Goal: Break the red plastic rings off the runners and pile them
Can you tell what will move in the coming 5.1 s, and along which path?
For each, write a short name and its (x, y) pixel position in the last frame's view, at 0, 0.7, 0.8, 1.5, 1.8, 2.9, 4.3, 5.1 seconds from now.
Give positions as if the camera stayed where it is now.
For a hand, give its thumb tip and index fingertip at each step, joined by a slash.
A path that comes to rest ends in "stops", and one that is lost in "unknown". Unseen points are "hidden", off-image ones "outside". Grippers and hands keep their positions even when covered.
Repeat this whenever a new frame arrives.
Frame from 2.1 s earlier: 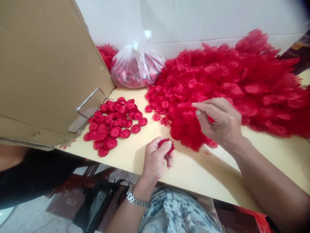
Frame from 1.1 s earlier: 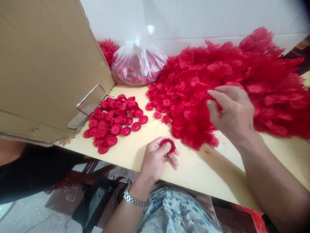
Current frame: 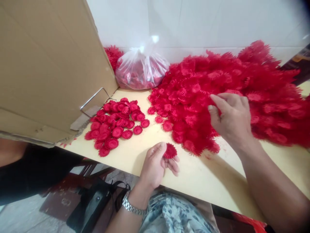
stack of red fringed plastic rings: (170, 151) (170, 157) (171, 159) (169, 146) (169, 143) (171, 144) (173, 152) (171, 148)
left hand: (168, 143)/(172, 156) (166, 140)/(169, 159) (167, 141)/(168, 160) (167, 138)/(169, 146) (169, 138)/(166, 144) (173, 138)/(170, 146) (175, 140)/(172, 154) (175, 142)/(175, 149)
right hand: (211, 108)/(206, 99) (171, 151)/(174, 154) (171, 149)/(175, 154) (200, 114)/(195, 109) (181, 114)/(179, 115) (201, 136)/(194, 135) (181, 137)/(178, 136) (173, 143)/(177, 149)

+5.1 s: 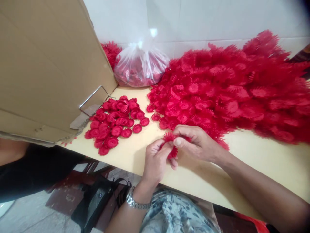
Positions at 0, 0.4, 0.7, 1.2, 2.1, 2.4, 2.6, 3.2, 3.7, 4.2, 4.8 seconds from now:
stack of red fringed plastic rings: (170, 147) (172, 149) (172, 152) (161, 143) (155, 134) (167, 122) (173, 115) (176, 141) (175, 138) (174, 144) (177, 141)
left hand: (174, 141)/(175, 148) (176, 146)/(176, 154) (176, 148)/(176, 159) (164, 137)/(164, 137) (165, 130)/(165, 132) unknown
right hand: (172, 142)/(177, 148) (172, 138)/(177, 147) (174, 133)/(179, 142) (179, 127)/(185, 133) (194, 112)/(197, 123) (215, 96)/(212, 91) (216, 97)/(208, 94) (178, 132)/(182, 136) (209, 102)/(204, 99) (181, 132)/(179, 134) (182, 128)/(185, 135)

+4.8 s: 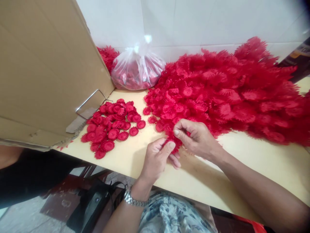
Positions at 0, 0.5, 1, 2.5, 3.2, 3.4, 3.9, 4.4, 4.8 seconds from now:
stack of red fringed plastic rings: (171, 144) (167, 144) (169, 150) (162, 107) (171, 138) (171, 142) (171, 141) (171, 143) (174, 141)
left hand: (176, 142)/(176, 147) (170, 139)/(170, 149) (172, 145)/(172, 156) (170, 103)/(169, 108) (174, 124)/(173, 134) (173, 124)/(171, 137) (176, 138)/(177, 143) (173, 135)/(170, 147) (173, 137)/(172, 151)
right hand: (176, 132)/(179, 138) (175, 130)/(183, 141) (171, 135)/(174, 142) (202, 102)/(202, 96) (173, 132)/(175, 133) (170, 138)/(174, 136) (193, 112)/(192, 118) (186, 119)/(183, 122) (181, 124)/(183, 130)

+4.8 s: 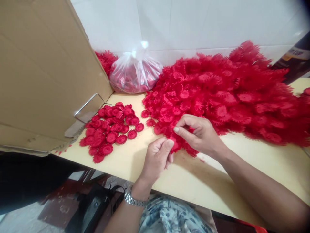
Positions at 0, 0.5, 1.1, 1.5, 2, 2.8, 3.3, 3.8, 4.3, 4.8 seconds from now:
stack of red fringed plastic rings: (172, 144) (168, 145) (166, 151) (168, 145) (168, 145) (163, 148) (169, 153) (163, 155) (165, 158) (164, 152)
left hand: (171, 140)/(170, 154) (170, 141)/(170, 144) (164, 136)/(167, 148) (168, 142)/(169, 147) (168, 144)/(168, 150) (164, 146)/(166, 149) (169, 149)/(167, 159) (164, 143)/(162, 156) (166, 150)/(168, 161) (168, 148)/(169, 150)
right hand: (178, 127)/(180, 133) (191, 113)/(186, 109) (166, 146)/(169, 143) (169, 139)/(166, 137) (168, 140)/(168, 142) (167, 143)/(168, 147) (185, 119)/(185, 126) (167, 147)/(168, 146) (190, 115)/(189, 120) (188, 111)/(192, 121)

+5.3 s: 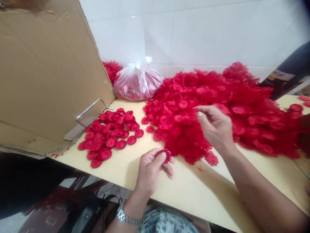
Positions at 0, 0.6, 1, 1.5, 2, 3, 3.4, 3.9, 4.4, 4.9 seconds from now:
stack of red fringed plastic rings: (164, 156) (164, 165) (168, 162) (162, 158) (165, 155) (166, 158) (164, 161) (158, 161) (163, 156) (161, 155)
left hand: (168, 152)/(169, 158) (163, 150)/(165, 163) (169, 156)/(169, 165) (163, 149)/(162, 159) (167, 153)/(165, 162) (167, 154)/(165, 162) (166, 158)/(164, 164) (160, 148)/(157, 162) (168, 157)/(165, 164) (163, 152)/(163, 161)
right hand: (196, 115)/(193, 112) (165, 157)/(169, 161) (182, 129)/(184, 138) (175, 138)/(172, 138) (172, 140)/(173, 145) (169, 149)/(170, 154) (192, 120)/(191, 123) (178, 132)/(179, 135) (180, 133)/(182, 141) (185, 126)/(181, 124)

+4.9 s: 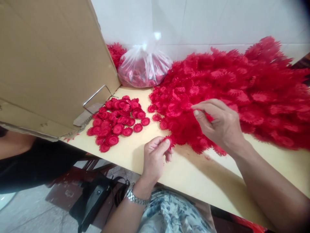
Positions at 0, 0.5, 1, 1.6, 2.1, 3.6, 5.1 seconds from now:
left hand: (170, 140)/(170, 148) (167, 137)/(167, 151) (164, 139)/(167, 151) (165, 137)/(170, 144) (134, 129)/(140, 128) (200, 157)/(199, 164) (169, 139)/(172, 140)
right hand: (196, 113)/(190, 111) (169, 145)/(172, 148) (205, 106)/(202, 107) (191, 118)/(184, 116) (199, 113)/(192, 108) outside (285, 145)/(278, 142)

